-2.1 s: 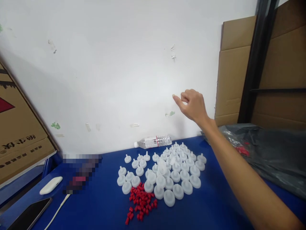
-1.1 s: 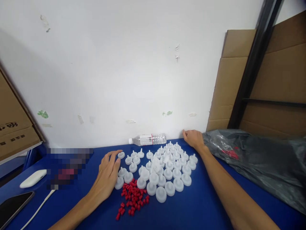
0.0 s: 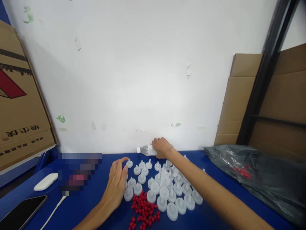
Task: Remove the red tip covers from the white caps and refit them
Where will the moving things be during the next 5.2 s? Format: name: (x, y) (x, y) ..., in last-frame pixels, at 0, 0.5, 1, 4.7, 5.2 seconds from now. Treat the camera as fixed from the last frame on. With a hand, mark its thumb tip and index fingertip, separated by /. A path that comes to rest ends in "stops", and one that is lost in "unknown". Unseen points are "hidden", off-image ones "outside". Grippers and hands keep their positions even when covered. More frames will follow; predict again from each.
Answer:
clear plastic water bottle: (153, 150) (161, 130) (179, 205) hidden (162, 152)
white bottle screw cap: (138, 150) (164, 111) (181, 134) (151, 120) (160, 123)
left hand: (125, 166)/(128, 160) (120, 158)/(121, 149) (173, 126)/(200, 123) (149, 106)/(166, 115) (163, 116)/(170, 118)
right hand: (152, 153)/(153, 146) (155, 135)/(160, 125) (181, 203)/(157, 176) unknown

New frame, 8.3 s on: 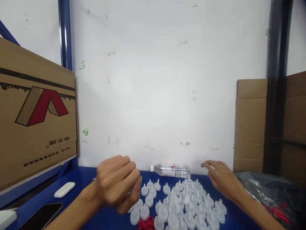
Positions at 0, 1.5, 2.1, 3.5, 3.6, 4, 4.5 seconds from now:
left hand: (134, 178)/(127, 188) outside outside (146, 218)/(158, 219) (146, 218)/(158, 220) (148, 220)/(157, 223) (150, 222)/(157, 222)
right hand: (211, 169)/(202, 166) outside outside outside outside outside outside

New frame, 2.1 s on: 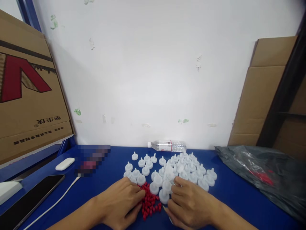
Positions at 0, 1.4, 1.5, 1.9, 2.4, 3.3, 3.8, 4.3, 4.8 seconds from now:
left hand: (137, 208)/(136, 209) (140, 185)/(152, 186) (140, 185)/(152, 186) (142, 186)/(150, 189) (144, 188)/(151, 187) stops
right hand: (167, 207)/(177, 211) (168, 200)/(164, 202) (167, 201)/(164, 202) (168, 201)/(163, 201) (169, 200)/(164, 200) (167, 200)/(164, 201) (168, 199)/(163, 200) stops

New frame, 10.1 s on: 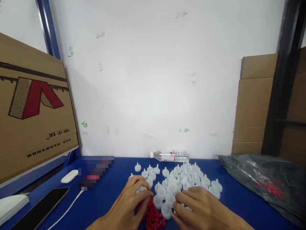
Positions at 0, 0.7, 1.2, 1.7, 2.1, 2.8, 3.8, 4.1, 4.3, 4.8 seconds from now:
white nozzle cap: (166, 210) (166, 210) (166, 211) (167, 205) (166, 206) (164, 209) (163, 213) (163, 214) (163, 216) (164, 207)
left hand: (146, 196)/(155, 199) (146, 201)/(153, 206) (152, 220)/(157, 223) (151, 206)/(157, 207) (148, 200)/(159, 197) (148, 204)/(155, 205) (154, 208)/(152, 220) (155, 213)/(151, 228) (154, 214)/(157, 226) (151, 205)/(153, 216)
right hand: (174, 208)/(179, 214) (168, 223)/(164, 207) (166, 226)/(167, 214) (169, 214)/(165, 204) (166, 214)/(165, 208) (168, 214)/(160, 212) (171, 211)/(168, 228) (169, 213)/outside (165, 219)/outside (167, 208)/(164, 222)

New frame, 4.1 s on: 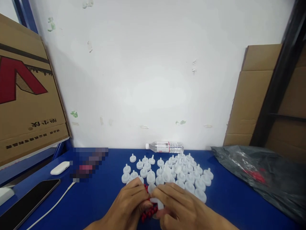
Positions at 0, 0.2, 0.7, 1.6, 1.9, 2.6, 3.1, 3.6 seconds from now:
white nozzle cap: (158, 203) (158, 205) (160, 196) (163, 191) (162, 197) (161, 202) stops
small red tip cover: (149, 200) (148, 201) hidden hidden (160, 185) (159, 192) (159, 192) hidden
left hand: (150, 202)/(146, 216) (149, 204)/(152, 214) (146, 195)/(148, 205) (142, 185)/(145, 194) (143, 187)/(146, 195) (145, 212)/(155, 213) (144, 217)/(159, 211) (143, 227)/(158, 217)
right hand: (163, 202)/(166, 222) (160, 207)/(165, 223) (162, 197)/(159, 211) (165, 190)/(158, 190) (164, 196)/(157, 195) (161, 204)/(156, 202) (165, 189)/(166, 193) (163, 196)/(160, 196)

